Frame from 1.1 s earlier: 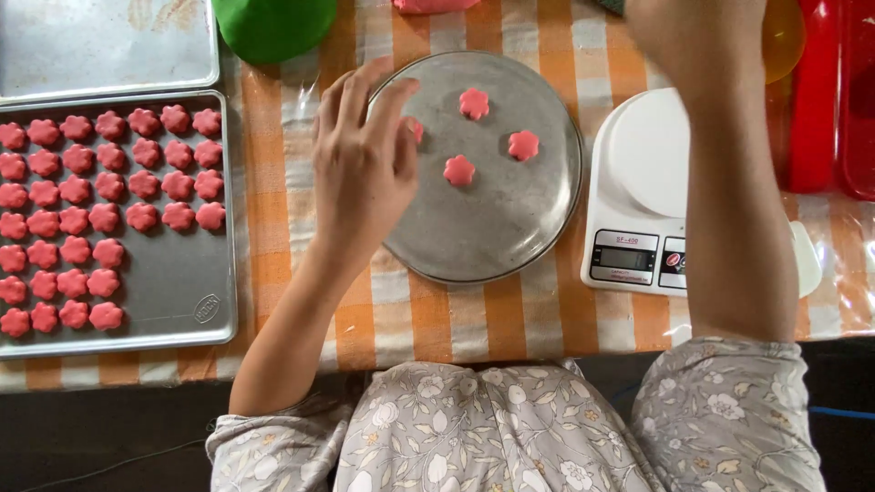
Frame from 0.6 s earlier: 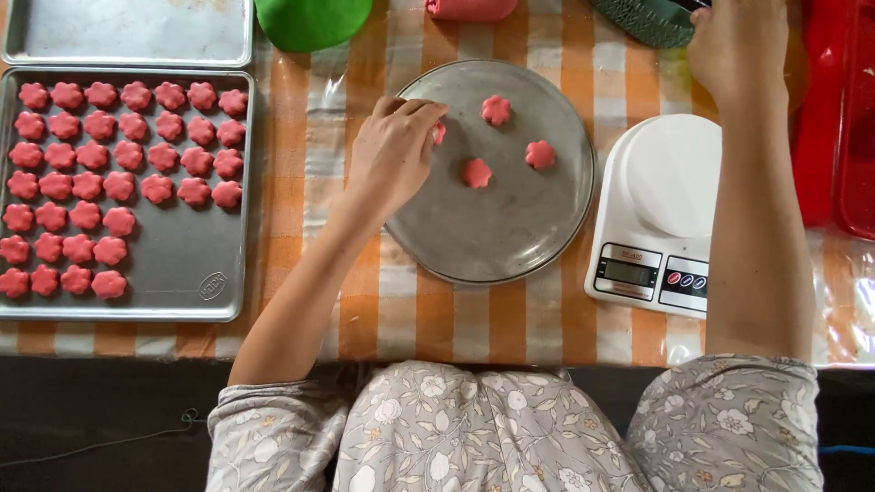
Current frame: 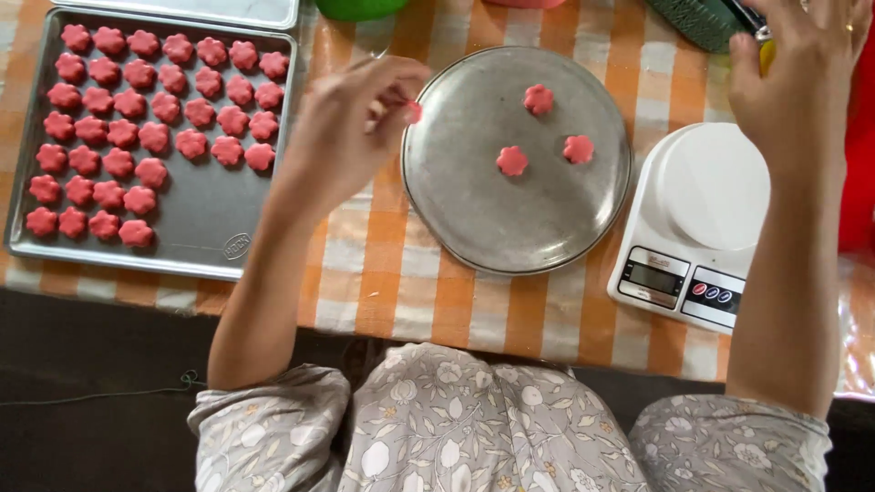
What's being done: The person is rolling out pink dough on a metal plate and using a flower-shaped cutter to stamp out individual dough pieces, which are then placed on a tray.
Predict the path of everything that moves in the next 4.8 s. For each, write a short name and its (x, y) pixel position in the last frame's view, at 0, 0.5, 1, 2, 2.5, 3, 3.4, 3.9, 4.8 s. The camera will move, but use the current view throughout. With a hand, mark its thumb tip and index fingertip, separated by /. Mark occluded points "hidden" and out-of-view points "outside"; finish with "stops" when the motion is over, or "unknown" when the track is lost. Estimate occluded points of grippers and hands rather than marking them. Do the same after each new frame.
pink flower-shaped dough piece: (412, 112) (175, 175) (187, 172) (194, 177) stops
pink flower-shaped dough piece: (511, 161) (511, 161) (511, 161) (349, 153) (252, 148) (229, 182) stops
pink flower-shaped dough piece: (539, 98) (539, 98) (539, 98) (539, 98) (539, 98) (539, 98) (539, 98) (438, 131) (253, 189)
left hand: (413, 113)/(420, 80) (164, 169)/(165, 149) (164, 169)/(175, 163) (508, 163)/(519, 164) (264, 150)/(262, 143) (219, 177)/(211, 175) (352, 142)/(360, 132) (522, 112)/(543, 127) (240, 183)/(257, 183)
right hand: (740, 37)/outside (652, 166)/(640, 151) (641, 179)/(625, 159) (585, 218)/(573, 206) (599, 215)/(574, 200) stops

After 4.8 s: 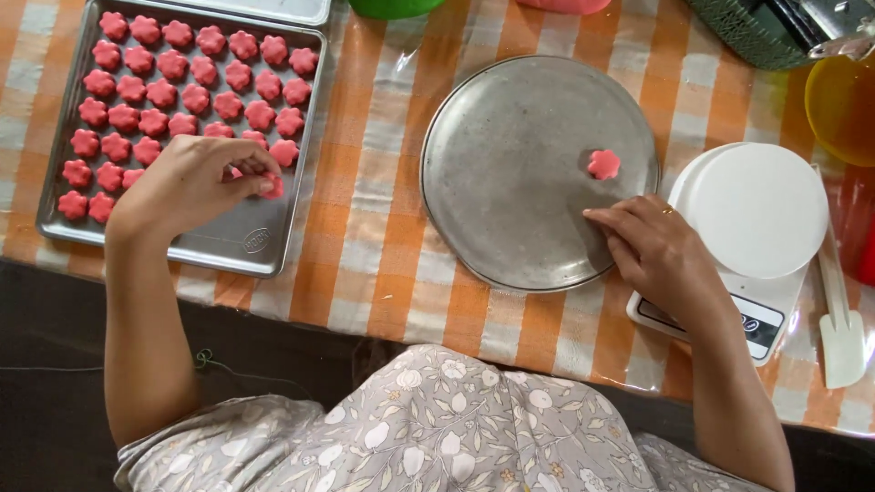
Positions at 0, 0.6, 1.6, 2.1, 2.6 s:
pink flower-shaped dough piece: (603, 164) (603, 164) (597, 170) (225, 138) (204, 197)
left hand: (259, 178)/(275, 178) (276, 160)/(272, 162) (588, 178)/(588, 173) (231, 145)/(230, 129) (198, 193)/(195, 188)

